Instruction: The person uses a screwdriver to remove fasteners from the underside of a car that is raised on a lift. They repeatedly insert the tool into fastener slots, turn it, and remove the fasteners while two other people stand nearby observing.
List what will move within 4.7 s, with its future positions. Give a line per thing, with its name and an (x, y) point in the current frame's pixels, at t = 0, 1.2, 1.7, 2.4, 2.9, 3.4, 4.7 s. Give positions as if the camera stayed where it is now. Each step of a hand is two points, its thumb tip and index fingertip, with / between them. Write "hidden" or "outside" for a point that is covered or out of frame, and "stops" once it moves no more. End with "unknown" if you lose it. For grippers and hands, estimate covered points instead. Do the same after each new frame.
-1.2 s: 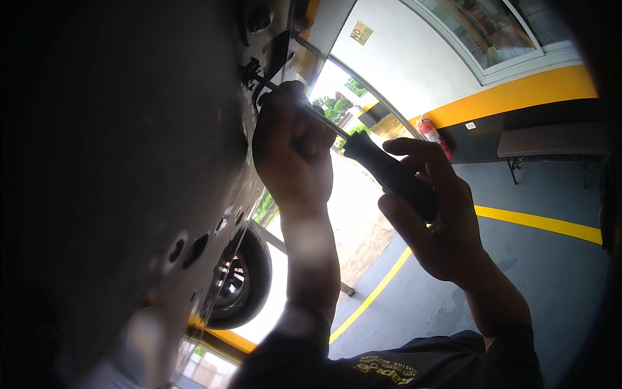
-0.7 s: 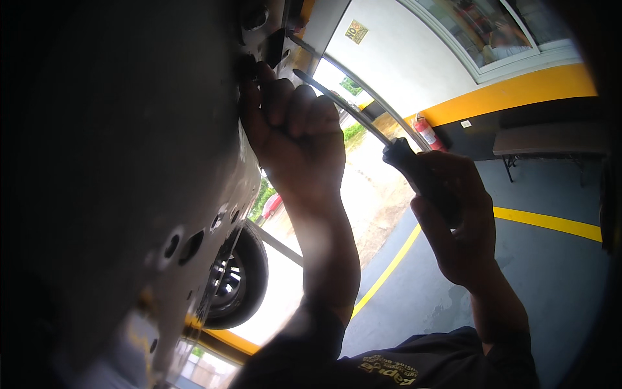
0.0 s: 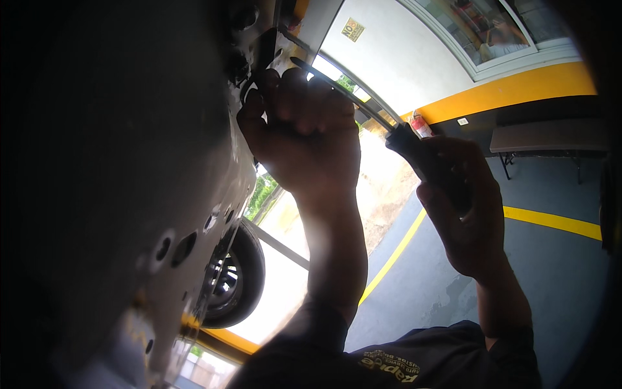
screwdriver with dark handle: (392, 134) (286, 74) (287, 70) (285, 85) (357, 153) (319, 181) (284, 176)
small black plastic fastener: (236, 67) hidden hidden (244, 97) (323, 181) hidden hidden
left hand: (260, 93)/(270, 104) (262, 163)/(280, 155) (278, 162)/(286, 144) (272, 163)/(282, 152) (308, 177)/(335, 179) (282, 165)/(298, 161) (250, 160)/(255, 167)
right hand: (424, 188)/(432, 150) (250, 97)/(273, 78) (242, 97)/(268, 76) (239, 110)/(257, 86) (334, 186)/(340, 181) (327, 190)/(327, 190) (294, 169)/(291, 184)

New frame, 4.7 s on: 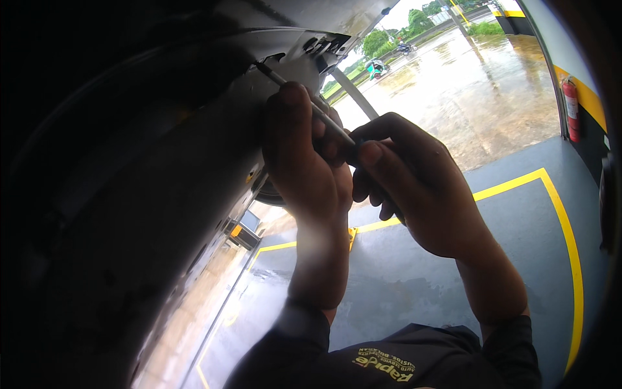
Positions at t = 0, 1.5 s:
left hand: (285, 95)/(301, 102) (269, 95)/(295, 92)
right hand: (367, 147)/(360, 157) (389, 200)/(385, 182)

